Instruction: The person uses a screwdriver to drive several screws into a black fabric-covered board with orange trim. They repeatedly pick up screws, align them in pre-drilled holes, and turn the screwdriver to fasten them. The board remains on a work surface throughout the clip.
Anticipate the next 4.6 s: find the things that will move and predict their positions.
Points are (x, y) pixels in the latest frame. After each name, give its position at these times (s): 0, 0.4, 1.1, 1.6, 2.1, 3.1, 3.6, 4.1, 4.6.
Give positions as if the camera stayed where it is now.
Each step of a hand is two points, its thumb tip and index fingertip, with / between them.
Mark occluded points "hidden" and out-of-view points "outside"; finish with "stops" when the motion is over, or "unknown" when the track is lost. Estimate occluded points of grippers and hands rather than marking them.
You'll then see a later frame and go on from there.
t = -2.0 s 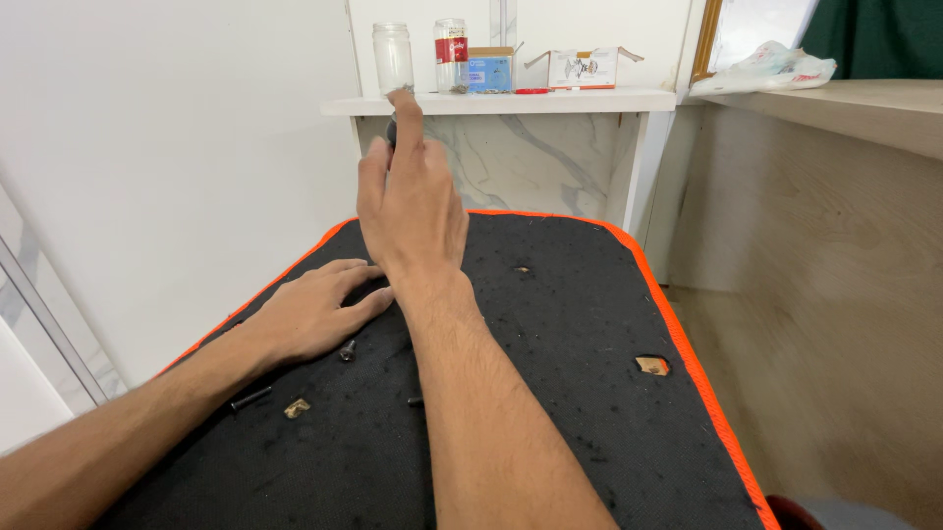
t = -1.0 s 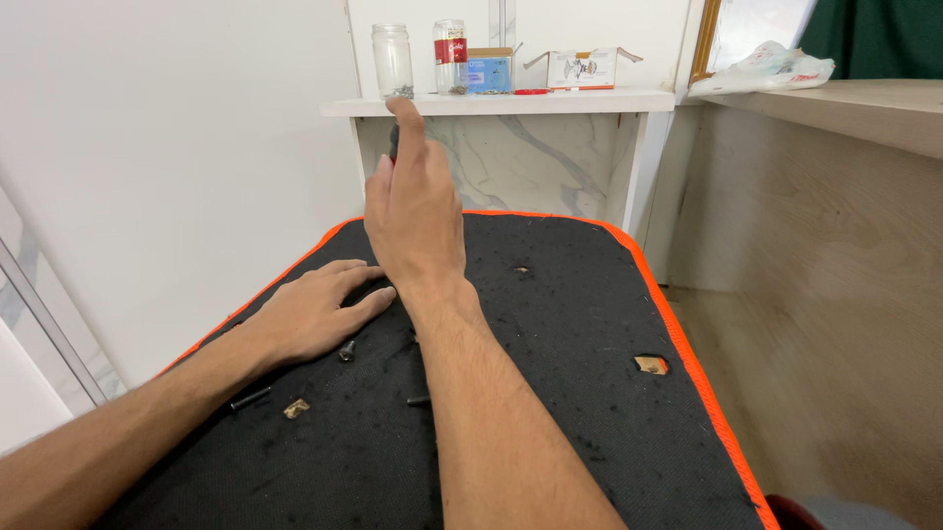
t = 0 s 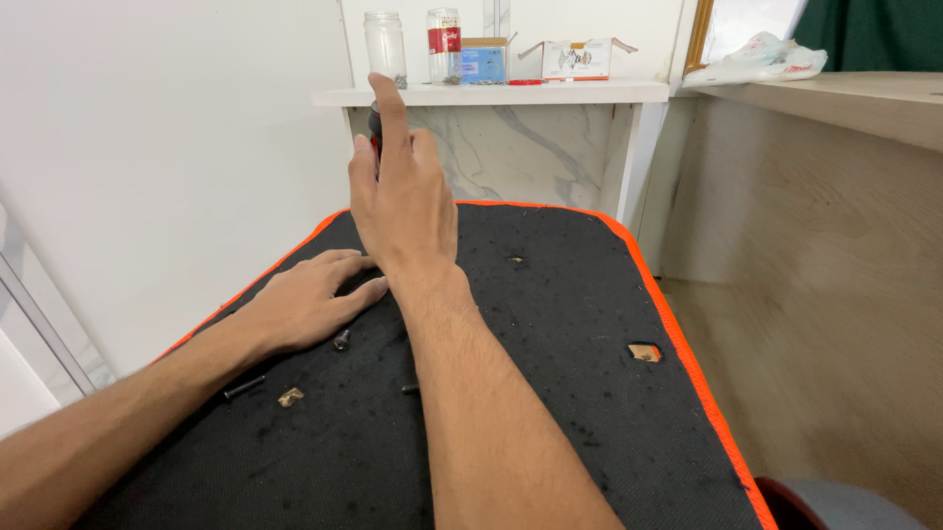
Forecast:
red and black screwdriver: (377, 150) (384, 150) (384, 146) (393, 138) (396, 138) (455, 124) (498, 135) (459, 155) (401, 150)
left hand: (378, 285)/(372, 266) (379, 284)/(371, 264) (375, 245)/(366, 205) (319, 172)/(314, 114) (417, 135)/(409, 101) (426, 156)/(422, 145) (499, 145)/(487, 109) (410, 82)/(409, 18) (404, 283)/(411, 254)
right hand: (368, 150)/(385, 80) (375, 148)/(395, 81) (377, 158)/(384, 79) (382, 145)/(407, 65) (388, 149)/(404, 65) (504, 167)/(549, 107) (507, 167)/(550, 112) (442, 170)/(471, 114) (393, 147)/(404, 91)

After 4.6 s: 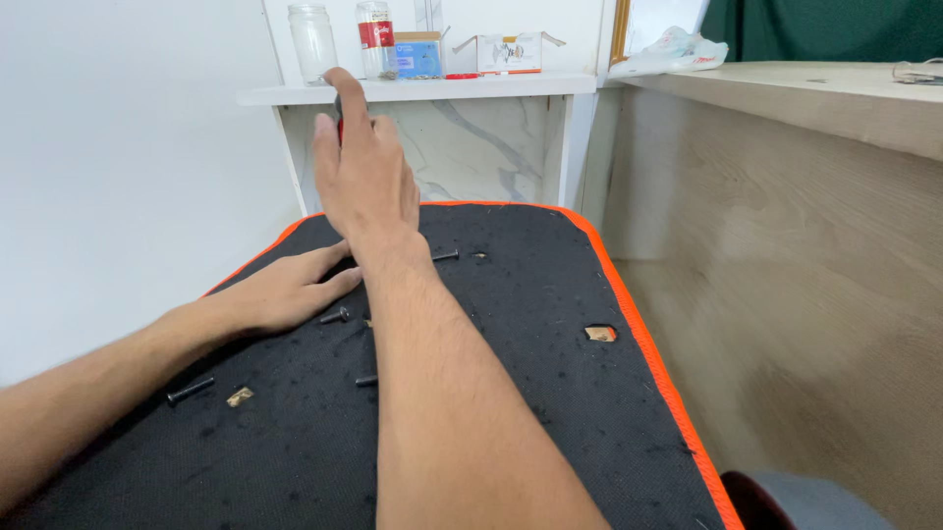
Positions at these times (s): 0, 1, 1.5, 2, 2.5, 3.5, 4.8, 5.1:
red and black screwdriver: (340, 135) (308, 108) (285, 92) (351, 122) (364, 119) (336, 129) (312, 128) (291, 117)
left hand: (357, 274)/(361, 244) (337, 254)/(341, 243) (340, 256)/(350, 244) (341, 255)/(353, 242) (343, 254)/(357, 239) (338, 236)/(328, 196) (337, 192)/(325, 194) (332, 205)/(324, 192)
right hand: (332, 133)/(337, 72) (280, 143)/(266, 58) (278, 119)/(284, 46) (325, 82)/(350, 114) (360, 78)/(344, 114) (301, 108)/(347, 104) (299, 180)/(352, 88) (287, 172)/(288, 59)

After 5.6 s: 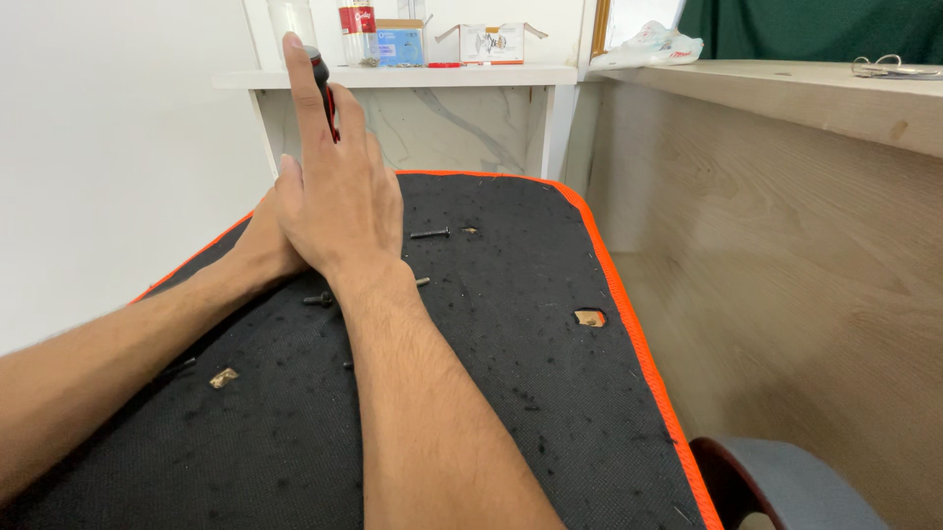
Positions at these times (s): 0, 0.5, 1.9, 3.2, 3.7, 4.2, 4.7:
red and black screwdriver: (332, 121) (328, 109) (311, 119) (345, 93) (354, 102) (307, 84) (317, 125)
left hand: (345, 223)/(332, 204) (324, 210)/(310, 213) (320, 191)/(302, 199) (314, 239)/(337, 224) (315, 251)/(348, 230) (307, 243)/(337, 224) (316, 244)/(324, 229)
right hand: (290, 166)/(299, 46) (295, 166)/(324, 48) (301, 155)/(313, 50) (323, 41)/(334, 86) (347, 50)/(341, 88) (327, 34)/(305, 78) (278, 94)/(317, 93)

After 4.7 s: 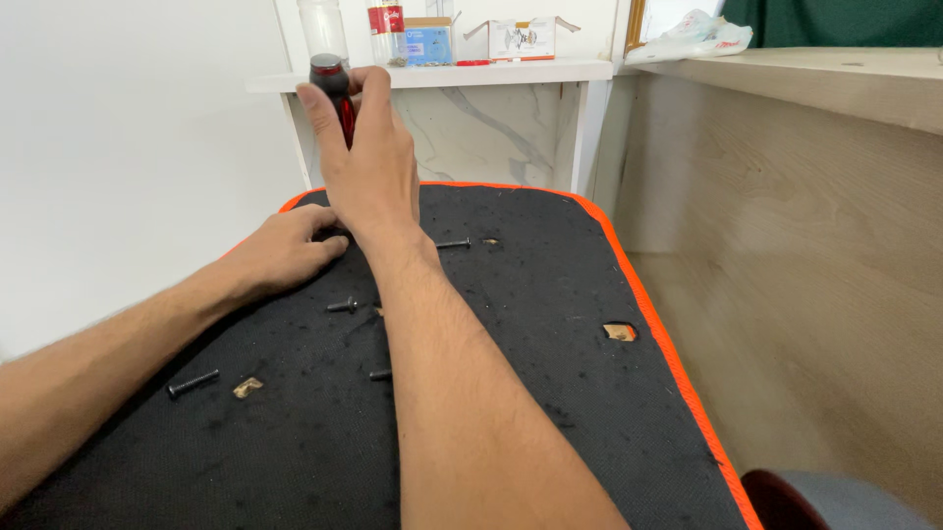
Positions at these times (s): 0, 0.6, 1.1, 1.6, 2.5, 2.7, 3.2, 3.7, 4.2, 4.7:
red and black screwdriver: (343, 121) (323, 113) (343, 111) (338, 117) (350, 124) (355, 127) (359, 133) (354, 123) (439, 155) (407, 144)
left hand: (342, 241)/(350, 227) (362, 233)/(357, 212) (360, 233)/(358, 220) stops
right hand: (305, 90)/(344, 89) (315, 138)/(324, 48) (333, 126)/(342, 42) (326, 127)/(335, 46) (337, 140)/(355, 53) (339, 147)/(357, 58) (347, 136)/(372, 60) (343, 135)/(357, 50) (436, 132)/(484, 91) (386, 138)/(442, 58)

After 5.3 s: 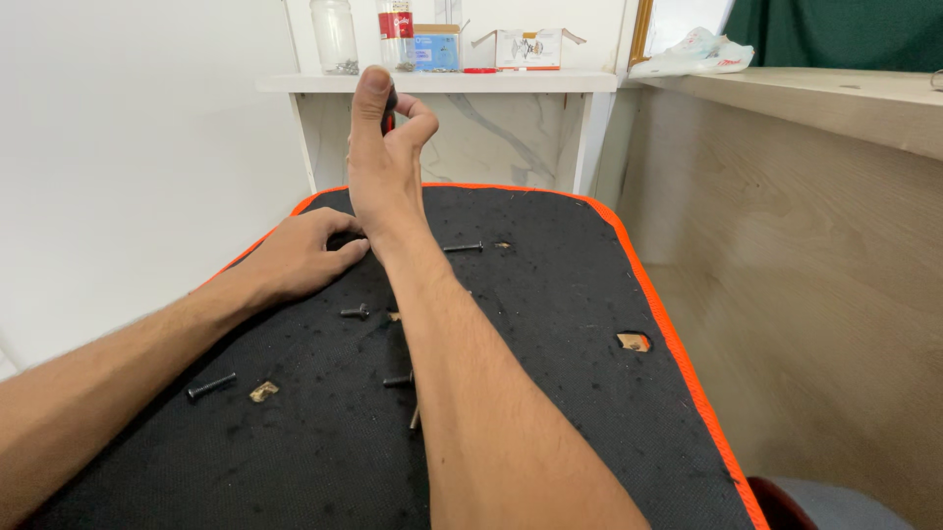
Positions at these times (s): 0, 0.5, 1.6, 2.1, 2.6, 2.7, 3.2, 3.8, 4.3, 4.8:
red and black screwdriver: (387, 127) (365, 140) (396, 151) (398, 147) (391, 102) (376, 111) (346, 115) (370, 129) (422, 142) (412, 152)
right hand: (372, 76)/(387, 100) (394, 56)/(364, 114) (436, 87)/(408, 115) (447, 87)/(395, 114) (375, 111)/(401, 42) (370, 125)/(378, 37) (351, 143)/(341, 45) (361, 148)/(369, 55) (409, 152)/(450, 65) (393, 143)/(437, 65)

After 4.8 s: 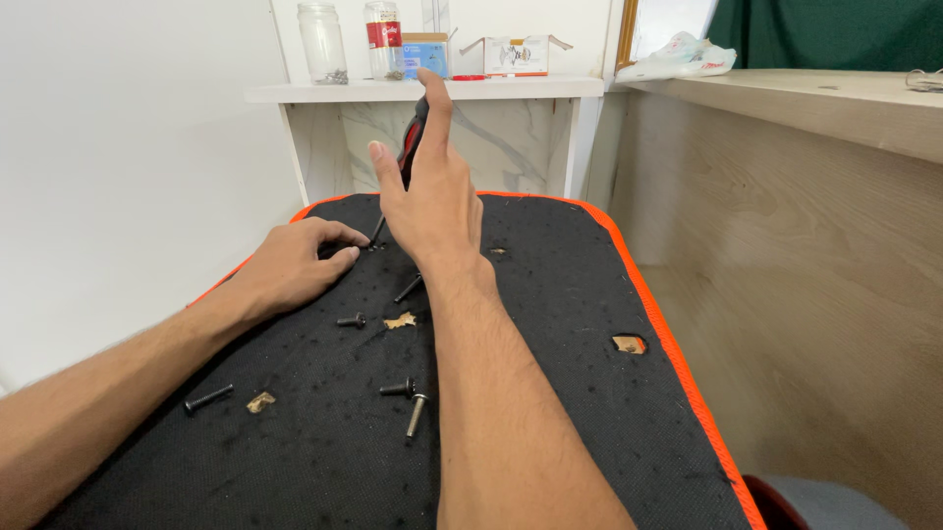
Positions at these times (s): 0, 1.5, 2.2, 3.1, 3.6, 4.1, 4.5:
red and black screwdriver: (407, 159) (380, 157) (407, 163) (397, 158) (409, 164) (405, 164) (398, 160)
right hand: (387, 150)/(430, 73) (428, 86)/(387, 117) (466, 97)/(409, 117) (453, 100)/(394, 120) (469, 100)/(410, 130) (468, 93)/(413, 134) (456, 88)/(405, 130)

